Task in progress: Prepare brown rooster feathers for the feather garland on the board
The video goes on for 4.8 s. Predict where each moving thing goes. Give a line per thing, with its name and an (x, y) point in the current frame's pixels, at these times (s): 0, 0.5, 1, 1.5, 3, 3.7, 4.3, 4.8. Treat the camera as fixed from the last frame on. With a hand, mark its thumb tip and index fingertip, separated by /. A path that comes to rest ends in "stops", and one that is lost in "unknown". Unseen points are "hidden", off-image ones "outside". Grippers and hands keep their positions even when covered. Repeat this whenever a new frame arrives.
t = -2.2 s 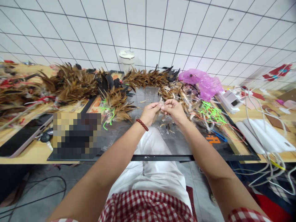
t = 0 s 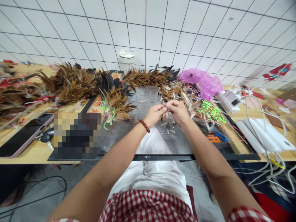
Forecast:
small bunch of brown feathers: (165, 113) (150, 105) (157, 105) (161, 109) (158, 105) (159, 109) (160, 107) (161, 111)
left hand: (170, 107)/(168, 112) (151, 96)/(152, 100) (158, 103)/(160, 105) (163, 106)/(164, 111) (158, 103)/(160, 106) (164, 102)/(163, 107) (162, 104)/(162, 109) (166, 104)/(165, 110)
right hand: (167, 104)/(167, 107) (166, 107)/(163, 107) (164, 108)/(163, 109) (166, 105)/(166, 99) (165, 103)/(164, 108) (160, 109)/(161, 114) (164, 103)/(165, 105) (165, 104)/(161, 102)

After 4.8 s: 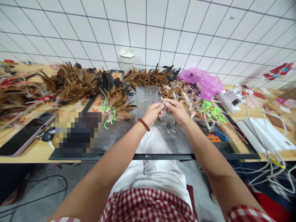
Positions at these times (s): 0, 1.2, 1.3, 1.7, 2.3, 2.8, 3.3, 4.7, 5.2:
small bunch of brown feathers: (162, 111) (156, 108) (156, 108) (159, 109) (163, 110) (159, 109) (158, 109) (164, 113) (157, 107)
left hand: (167, 104)/(165, 109) (158, 100)/(158, 105) (159, 101)/(159, 106) (161, 103)/(162, 108) (167, 105)/(165, 109) (161, 102)/(162, 106) (161, 101)/(161, 106) (170, 105)/(168, 110) (158, 100)/(159, 106)
right hand: (166, 104)/(162, 102) (176, 107)/(174, 106) (175, 105)/(174, 105) (166, 105)/(164, 106) (167, 104)/(166, 106) (174, 114)/(170, 112) (169, 103)/(168, 103) (166, 104)/(166, 106) (176, 102)/(174, 101)

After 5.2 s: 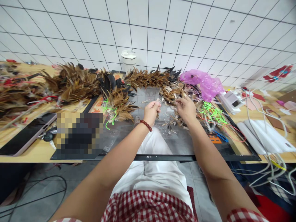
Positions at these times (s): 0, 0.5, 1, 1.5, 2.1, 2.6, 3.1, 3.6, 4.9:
left hand: (159, 101)/(160, 106) (159, 101)/(159, 106) (158, 101)/(159, 106) (158, 100)/(158, 106) (159, 101)/(161, 105) (164, 105)/(165, 109) (164, 103)/(165, 107) (159, 101)/(161, 105) (156, 99)/(157, 103)
right hand: (176, 103)/(175, 102) (174, 107)/(173, 105) (172, 109)/(168, 102) (171, 112)/(168, 107) (169, 107)/(167, 107) (169, 105)/(167, 107) (175, 106)/(171, 105) (168, 109)/(168, 110) (163, 111)/(163, 112)

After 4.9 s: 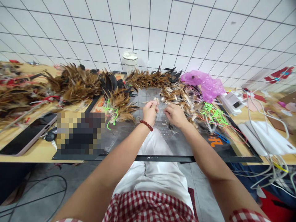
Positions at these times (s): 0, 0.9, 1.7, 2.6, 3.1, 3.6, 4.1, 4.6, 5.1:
small bunch of brown feathers: (156, 105) (160, 106) (164, 114) (160, 111) (163, 115) (164, 118) (162, 111) (155, 108) (155, 107)
left hand: (158, 99)/(158, 104) (162, 103)/(163, 106) (170, 106)/(168, 111) (163, 100)/(162, 105) (169, 105)/(167, 111) (172, 108)/(170, 113) (167, 102)/(165, 110) (156, 97)/(157, 104) (157, 98)/(157, 103)
right hand: (164, 112)/(164, 113) (171, 104)/(173, 104) (169, 104)/(168, 102) (165, 108)/(166, 108) (168, 104)/(168, 106) (169, 106)/(168, 108) (170, 106)/(164, 98) (161, 121)/(161, 119) (164, 108)/(165, 110)

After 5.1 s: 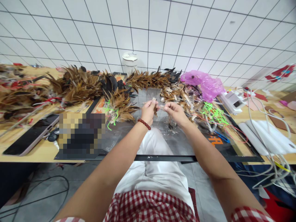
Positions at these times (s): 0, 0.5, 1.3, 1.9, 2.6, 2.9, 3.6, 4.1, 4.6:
small bunch of brown feathers: (155, 107) (161, 109) (153, 108) (159, 110) (162, 110) (165, 114) (163, 115) (165, 116) (160, 112)
left hand: (157, 98)/(157, 103) (163, 103)/(163, 106) (152, 99)/(154, 104) (161, 103)/(161, 108) (165, 104)/(163, 110) (172, 106)/(167, 113) (168, 106)/(167, 112) (171, 109)/(170, 113) (160, 102)/(161, 104)
right hand: (163, 108)/(165, 110) (163, 107)/(163, 108) (165, 112)/(165, 113) (162, 109)/(162, 111) (164, 107)/(162, 102) (168, 110)/(164, 106) (168, 106)/(164, 105) (167, 106)/(167, 108) (203, 103)/(200, 102)

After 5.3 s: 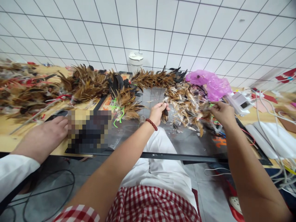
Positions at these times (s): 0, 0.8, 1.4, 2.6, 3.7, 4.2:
neon green tie: hidden (185, 99) (173, 106) (170, 104) (171, 108) (170, 108)
left hand: (168, 102)/(168, 106) (167, 101)/(165, 104) (174, 108)/(173, 112) (167, 100)/(166, 104) (168, 101)/(167, 105) (169, 103)/(169, 107)

